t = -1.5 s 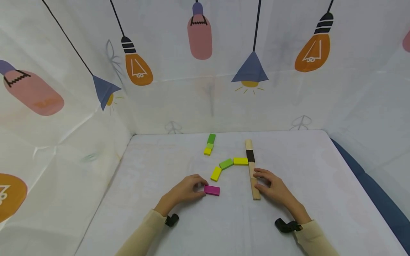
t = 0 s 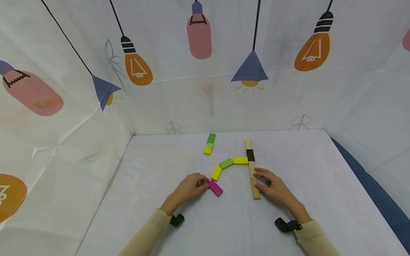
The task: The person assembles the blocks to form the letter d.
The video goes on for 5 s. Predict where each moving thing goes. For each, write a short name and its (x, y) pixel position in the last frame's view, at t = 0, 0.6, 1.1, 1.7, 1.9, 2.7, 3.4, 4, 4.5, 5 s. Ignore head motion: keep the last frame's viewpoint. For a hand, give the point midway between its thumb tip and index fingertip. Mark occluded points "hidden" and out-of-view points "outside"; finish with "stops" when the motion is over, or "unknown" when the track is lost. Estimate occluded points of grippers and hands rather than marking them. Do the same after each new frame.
left hand: (210, 188) (216, 192) stops

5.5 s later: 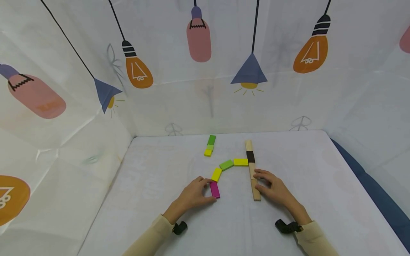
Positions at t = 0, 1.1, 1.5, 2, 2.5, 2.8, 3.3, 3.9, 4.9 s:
green rectangular block: (211, 140) (211, 140) (211, 140) (211, 140) (211, 140) (211, 141) (211, 141) (209, 142) (211, 163)
left hand: (215, 194) (208, 182) (204, 163) (208, 150) (211, 145) (211, 145) (209, 146) (207, 147) (207, 168)

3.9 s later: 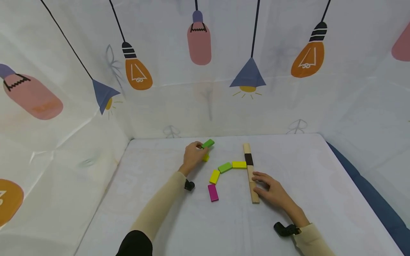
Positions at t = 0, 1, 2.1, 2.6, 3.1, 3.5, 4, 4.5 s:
green rectangular block: (208, 144) (210, 166) (230, 199) (228, 203) stops
left hand: (205, 149) (206, 170) (226, 202) (224, 206) (222, 207) (217, 203) stops

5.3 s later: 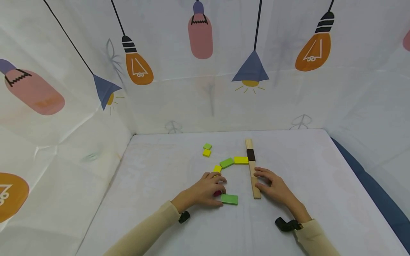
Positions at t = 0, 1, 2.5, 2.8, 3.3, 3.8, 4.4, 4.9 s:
left hand: (224, 202) (223, 200) (223, 195) (223, 194) (223, 192) (224, 198) stops

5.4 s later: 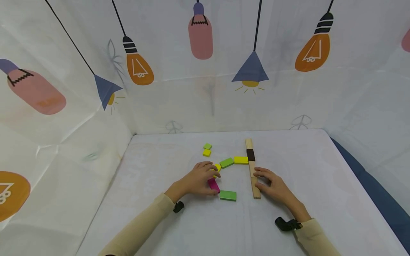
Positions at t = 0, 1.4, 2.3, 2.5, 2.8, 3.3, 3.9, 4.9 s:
small yellow square block: (206, 152) (207, 151) (217, 160) (222, 164) (230, 172) (236, 187) (239, 191) (242, 195)
left hand: (219, 186) (207, 153) (219, 163) (225, 166) (233, 175) (239, 191) (242, 196) (245, 199)

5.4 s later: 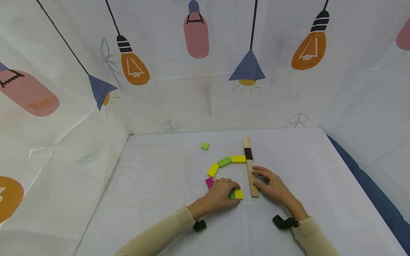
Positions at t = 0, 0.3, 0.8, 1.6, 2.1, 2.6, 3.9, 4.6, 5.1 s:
small light green square block: (205, 146) (205, 146) (205, 146) (205, 146) (206, 146) (205, 145) (234, 167) (243, 185) (247, 188)
left hand: (242, 198) (237, 186) (211, 149) (205, 143) (207, 145) (207, 146) (238, 169) (248, 188) (252, 192)

